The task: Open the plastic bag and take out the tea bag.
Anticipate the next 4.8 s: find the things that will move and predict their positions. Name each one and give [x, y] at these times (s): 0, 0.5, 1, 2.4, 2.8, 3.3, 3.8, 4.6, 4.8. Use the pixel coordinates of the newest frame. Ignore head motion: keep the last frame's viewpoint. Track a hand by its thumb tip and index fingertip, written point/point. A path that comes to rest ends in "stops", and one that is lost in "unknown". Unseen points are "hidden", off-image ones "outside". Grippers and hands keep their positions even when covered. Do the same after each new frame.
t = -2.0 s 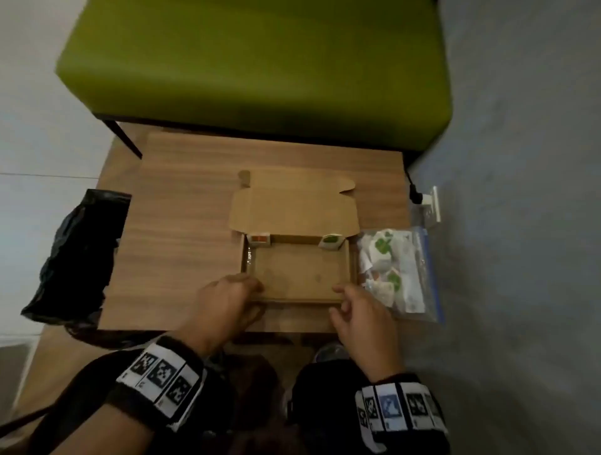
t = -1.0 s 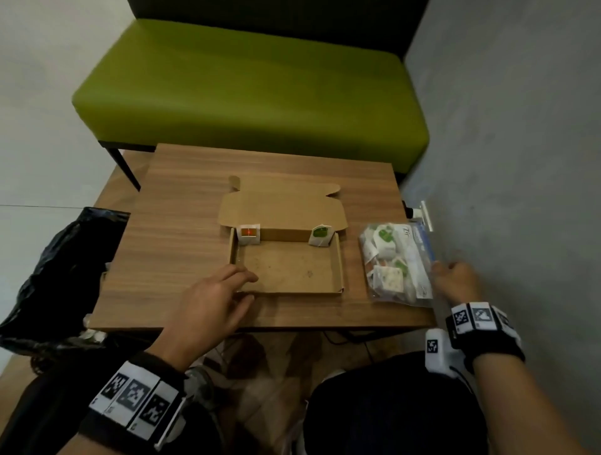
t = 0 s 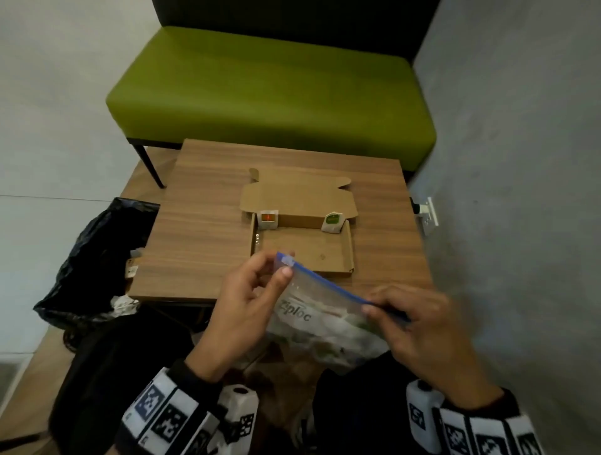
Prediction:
clear zip plastic bag: [324, 317] [297, 326] [287, 314] [290, 359] [290, 370] [298, 376] [293, 354] [303, 368] [297, 366]
left hand: [291, 266]/[295, 254] [290, 301]/[299, 301] [236, 275]/[242, 286] [289, 317]/[291, 315] [265, 317]/[265, 329] [302, 323]/[306, 300] [265, 298]/[265, 330] [292, 310]/[297, 322] [284, 313]/[287, 335]
right hand: [367, 306]/[367, 309] [297, 307]/[299, 290] [323, 309]/[325, 306] [305, 333]/[312, 348] [333, 332]/[322, 321] [320, 333]/[305, 335] [309, 342]/[321, 349] [310, 314]/[302, 332] [307, 317]/[301, 333]

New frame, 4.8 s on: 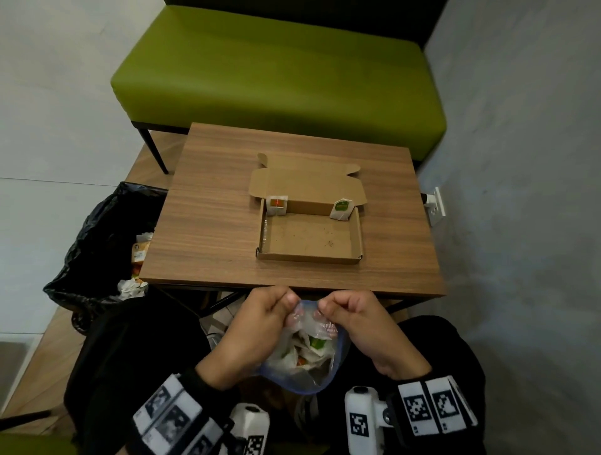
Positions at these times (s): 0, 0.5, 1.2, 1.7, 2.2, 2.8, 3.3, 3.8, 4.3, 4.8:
clear zip plastic bag: [306, 349] [308, 332] [303, 333] [305, 309] [309, 319] [297, 306] [310, 313] [312, 304] [310, 307] [316, 311]
left hand: [294, 296]/[298, 318] [286, 288]/[299, 308] [306, 292]/[308, 283] [273, 271]/[286, 265] [288, 272]/[291, 299] [272, 271]/[279, 268] [317, 302]/[311, 271] [296, 273]/[302, 281] [303, 278]/[308, 284] [303, 283]/[308, 286]
right hand: [318, 301]/[311, 317] [336, 298]/[331, 283] [312, 289]/[304, 290] [324, 278]/[317, 299] [320, 279]/[322, 306] [314, 302]/[320, 284] [331, 288]/[333, 302] [343, 281]/[344, 268] [326, 290]/[335, 280] [344, 278]/[334, 285]

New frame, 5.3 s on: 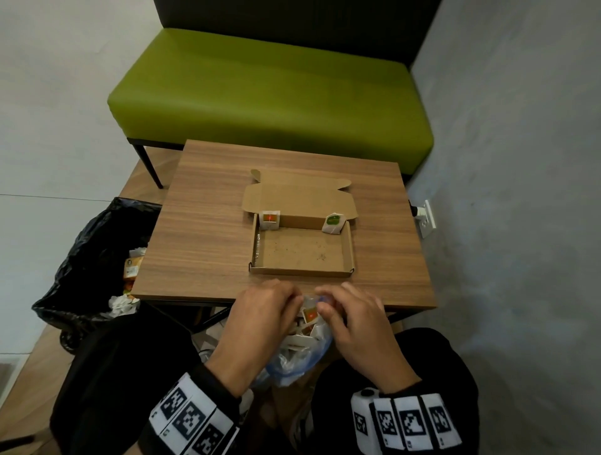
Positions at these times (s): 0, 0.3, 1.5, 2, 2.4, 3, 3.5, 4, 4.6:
clear zip plastic bag: [302, 343] [304, 336] [306, 305] [375, 296] [399, 256] [401, 251] [396, 244] [389, 239] [393, 241]
left hand: [305, 298]/[307, 299] [294, 298]/[302, 306] [277, 284]/[289, 285] [371, 304]/[366, 258] [400, 266]/[385, 236] [404, 259]/[378, 245] [405, 260]/[386, 233] [395, 267]/[385, 240] [398, 264]/[385, 222]
right hand: [321, 302]/[313, 297] [334, 299]/[320, 292] [345, 290]/[341, 289] [411, 279]/[396, 267] [430, 239]/[415, 232] [437, 244]/[431, 241] [402, 249]/[407, 242] [383, 243]/[399, 247] [398, 238]/[402, 240]

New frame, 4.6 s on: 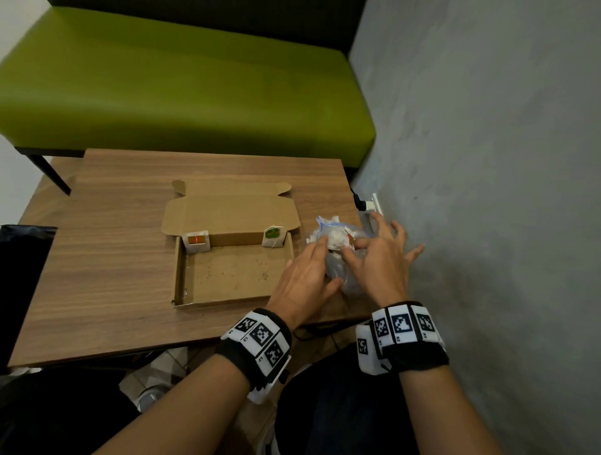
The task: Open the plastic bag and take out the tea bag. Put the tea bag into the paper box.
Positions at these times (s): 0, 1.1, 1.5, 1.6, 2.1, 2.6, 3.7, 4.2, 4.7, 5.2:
clear zip plastic bag: [337, 251] [335, 243] stops
bunch of tea bags: [338, 238] [357, 205] [354, 176] [337, 174] [42, 250] [61, 294] [59, 287] [23, 294] outside outside
tea bag with orange tag: hidden hidden hidden hidden hidden hidden [109, 292] [148, 252] [199, 252] [193, 247]
left hand: [343, 278]/[326, 232] [336, 274]/[319, 223] [326, 277]/[305, 222] [324, 265]/[287, 209] [156, 270]/[139, 239] [118, 282]/[120, 271] [130, 280]/[126, 283] [164, 248]/[165, 242] [188, 276]/[178, 268] [186, 277]/[177, 265]
right hand: [341, 249]/[345, 249] [360, 220]/[362, 220] [362, 194]/[363, 191] [349, 193]/[349, 190] [145, 247]/[149, 264] [148, 258]/[151, 269] [193, 287]/[197, 275] [173, 251]/[175, 247] [213, 252]/[216, 256] [212, 246]/[214, 249]

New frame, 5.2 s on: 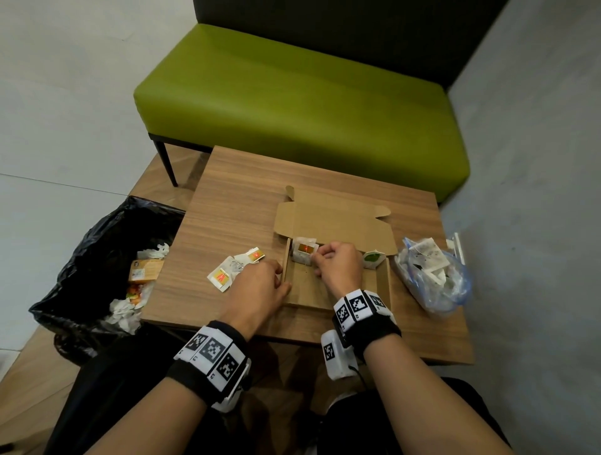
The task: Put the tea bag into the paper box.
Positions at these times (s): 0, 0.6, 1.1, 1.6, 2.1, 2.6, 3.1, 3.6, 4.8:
tea bag with orange tag: hidden [243, 285] [257, 292] [254, 291] [281, 286] [314, 267] [303, 243] [302, 249] [313, 265]
left hand: [289, 278]/[281, 264] [225, 256]/[215, 243] [271, 303]/[261, 275] [248, 296]/[243, 301] [275, 280]/[280, 286] [314, 274]/[316, 263] [298, 241]/[304, 243] [300, 252]/[303, 241] [308, 262]/[318, 263]
right hand: [310, 254]/[313, 258] [330, 247]/[334, 247] [322, 261]/[323, 260] [306, 274]/[304, 270] [281, 292]/[276, 263] [322, 283]/[331, 278] [316, 304]/[313, 297] [302, 297]/[324, 275] [320, 271]/[321, 270]

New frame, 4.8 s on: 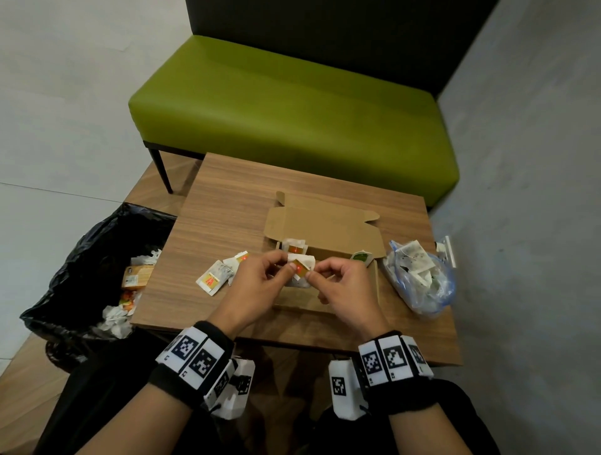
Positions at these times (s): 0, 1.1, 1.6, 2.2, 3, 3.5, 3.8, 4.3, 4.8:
tea bag with orange tag: [300, 267] [301, 249] [300, 224] [298, 251] [307, 259] [294, 257] [291, 258] stops
left hand: [294, 264]/[304, 264] [298, 244]/[302, 244] [295, 220]/[301, 218] [294, 245]/[296, 257] [277, 265]/[273, 251] [277, 279]/[271, 266] [279, 280]/[273, 267] [249, 261]/[250, 258] [224, 277]/[211, 273]
right hand: [306, 272]/[307, 272] [297, 288]/[298, 254] [285, 279]/[281, 282] [302, 260]/[298, 271] [308, 259]/[312, 269] [292, 262]/[300, 268] [294, 258]/[303, 265] [308, 253]/[311, 255] [314, 256]/[313, 257]

